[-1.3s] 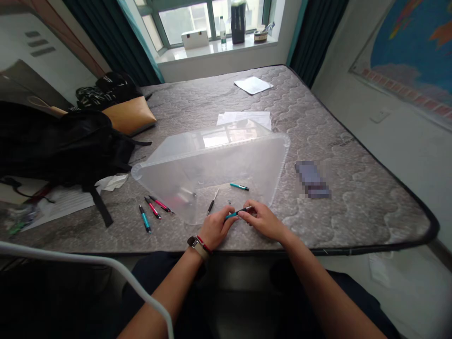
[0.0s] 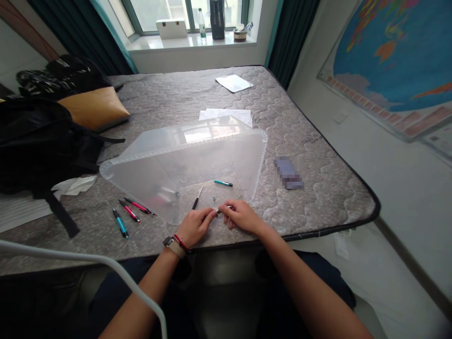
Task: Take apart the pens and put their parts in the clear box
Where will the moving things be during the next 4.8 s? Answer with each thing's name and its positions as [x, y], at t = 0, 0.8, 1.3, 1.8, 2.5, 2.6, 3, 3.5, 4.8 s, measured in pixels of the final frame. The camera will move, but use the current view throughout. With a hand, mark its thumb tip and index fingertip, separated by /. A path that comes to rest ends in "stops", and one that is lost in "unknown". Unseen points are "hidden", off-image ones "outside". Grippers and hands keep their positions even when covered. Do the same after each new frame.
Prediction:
teal pen barrel: [215, 213] [211, 210] [197, 205] [200, 207] [203, 209] [203, 209] [209, 212] [204, 209] [204, 205]
black pen grip: [225, 209] [238, 193] [231, 193] [235, 187] [232, 198] [232, 198] hidden hidden [234, 190]
left hand: [216, 213]/[216, 221] [212, 208]/[213, 219] [210, 204]/[208, 200] [209, 204]/[209, 211] [211, 206]/[212, 212] [212, 206]/[212, 213] [218, 210]/[220, 211] [205, 206]/[205, 204] [200, 199]/[202, 191]
right hand: [220, 208]/[220, 211] [229, 196]/[232, 194] [228, 195]/[229, 193] [235, 190]/[234, 183] [230, 200]/[232, 195] [230, 198]/[232, 194] [226, 193]/[221, 196] [224, 203]/[220, 202] [211, 209]/[207, 211]

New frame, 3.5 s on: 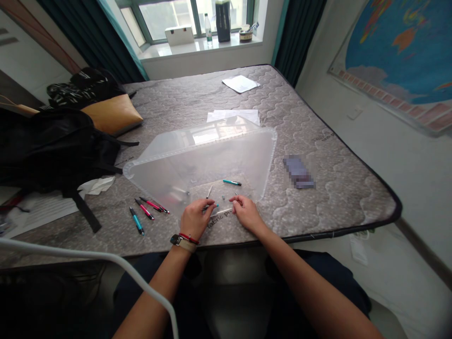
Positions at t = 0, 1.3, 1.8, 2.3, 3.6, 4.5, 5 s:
teal pen barrel: [214, 207] [214, 203] [220, 205] hidden [217, 208] [214, 197] [220, 198]
left hand: [216, 205]/[215, 203] [211, 197]/[212, 190] [226, 208]/[227, 203] [196, 197]/[201, 195] [211, 198]/[219, 201] [212, 197]/[209, 188] [222, 203]/[225, 198]
right hand: [234, 201]/[229, 201] [222, 208]/[218, 210] [232, 195]/[229, 193] unknown

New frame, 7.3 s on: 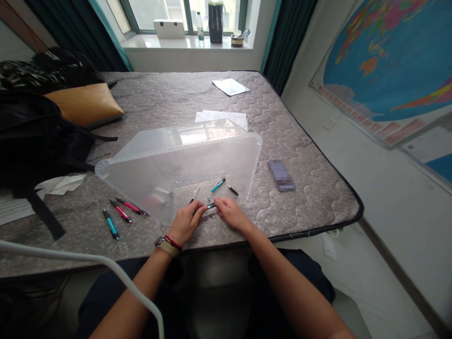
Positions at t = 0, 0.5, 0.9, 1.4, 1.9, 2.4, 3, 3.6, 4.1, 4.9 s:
teal pen barrel: [210, 206] [207, 206] [208, 206] [208, 207] [202, 203] [192, 201] [177, 195] [207, 203] [217, 187] [221, 181]
black pen grip with refill: [194, 198] [194, 198] [194, 198] [194, 198] [194, 198] [194, 198] [194, 198] [194, 198] [199, 190] hidden
left hand: [206, 208]/[204, 214] [202, 205]/[202, 212] [202, 204]/[203, 208] [202, 204]/[204, 209] [197, 199]/[200, 205] [196, 202]/[197, 198] [187, 195]/[186, 191] [208, 206]/[209, 200] [193, 192]/[196, 184] [212, 197]/[214, 192]
right hand: [215, 199]/[218, 212] [215, 200]/[219, 211] [215, 200]/[219, 213] [215, 199]/[220, 210] [218, 198]/[220, 205] [219, 188]/[218, 189] [223, 185]/[218, 175] [210, 199]/[210, 193] [224, 192]/[224, 182] [216, 193]/[216, 205]

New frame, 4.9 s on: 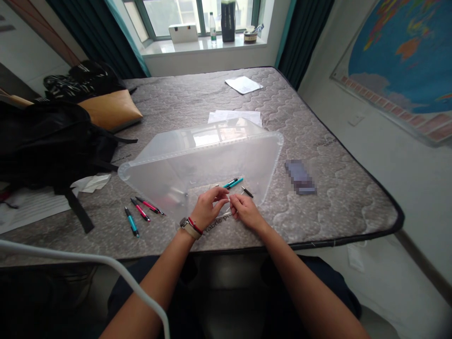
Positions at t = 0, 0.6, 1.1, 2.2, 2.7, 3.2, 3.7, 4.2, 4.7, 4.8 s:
teal pen barrel: [237, 183] [237, 183] [236, 183] [231, 189] [232, 191] [229, 211] [226, 213] [224, 210] [214, 199] [216, 198]
left hand: [227, 199]/[228, 193] [218, 194]/[219, 192] [232, 198]/[236, 193] [225, 190]/[228, 189] [226, 193]/[231, 192] [232, 216]/[235, 214] [236, 218]/[238, 215] [233, 215]/[235, 211] [222, 203]/[224, 200] [223, 203]/[226, 200]
right hand: [231, 195]/[231, 207] [237, 194]/[236, 201] [243, 191]/[242, 191] [243, 191]/[241, 188] [240, 192]/[235, 186] [236, 189]/[230, 188] [214, 188]/[212, 184] [215, 186]/[216, 186] [230, 191]/[231, 190] [230, 193]/[229, 191]

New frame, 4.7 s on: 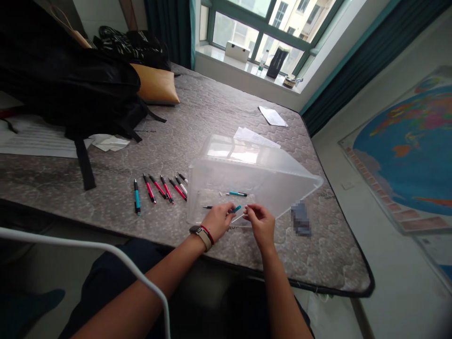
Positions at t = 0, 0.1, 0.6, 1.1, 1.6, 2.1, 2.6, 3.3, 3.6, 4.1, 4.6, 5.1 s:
teal pen barrel: [235, 209] [237, 208] [245, 216] [246, 214] [248, 213] [250, 214] [248, 215] [242, 204] [241, 202] [241, 208] [240, 211] [251, 220]
left hand: [235, 214]/[238, 212] [236, 215]/[239, 213] [245, 217]/[249, 215] [246, 214]/[251, 212] [246, 215]/[251, 212] [249, 219]/[252, 215] [250, 219]/[254, 213] [239, 201]/[238, 197] [236, 198]/[232, 195] [236, 201]/[233, 199] [236, 203]/[235, 200] [248, 224]/[246, 222]
right hand: [249, 207]/[247, 206] [251, 209]/[247, 206] [259, 218]/[255, 210] [260, 221]/[258, 215] [254, 223]/[252, 214] [256, 219]/[254, 211] [255, 216]/[255, 209] [254, 212]/[251, 208] [257, 212]/[251, 208] [254, 213]/[251, 206] [248, 214]/[243, 207] [263, 209]/[254, 202]

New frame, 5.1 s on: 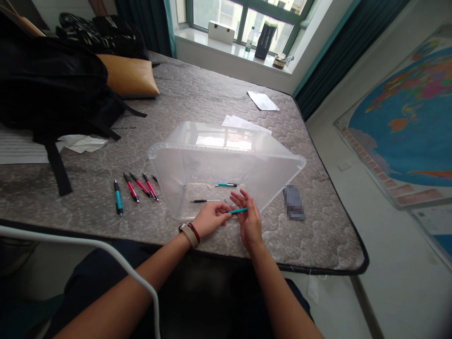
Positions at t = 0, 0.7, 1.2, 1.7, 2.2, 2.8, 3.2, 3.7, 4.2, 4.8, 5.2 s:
teal pen barrel: [238, 211] [205, 182] [225, 210] [222, 195] [231, 208] [232, 210] [231, 212] [227, 210] [225, 206] [234, 213] [234, 213]
black pen grip: [244, 200] [244, 200] [244, 200] [244, 200] [244, 200] [244, 200] [244, 200] [240, 196] [217, 184] hidden hidden
white ink refill: hidden [217, 218] [225, 207] [235, 194] [253, 207] [254, 210] [242, 208] [232, 202] [227, 195] [240, 205] [242, 206]
left hand: [235, 215]/[234, 213] [215, 189]/[213, 189] [221, 212]/[221, 212] [225, 201]/[220, 200] [230, 210]/[230, 208] [233, 214]/[231, 214] [235, 215]/[234, 215] [228, 215]/[232, 219] [225, 212]/[226, 219] [232, 218]/[232, 226] [231, 218]/[232, 225]
right hand: [249, 198]/[240, 192] [228, 212]/[225, 212] [229, 212]/[224, 210] [240, 205]/[240, 205] [256, 205]/[249, 205] [255, 209]/[247, 209] [241, 209]/[234, 208] [240, 196]/[237, 195] [212, 184]/[212, 184] [235, 187]/[229, 184] [234, 183]/[229, 181]

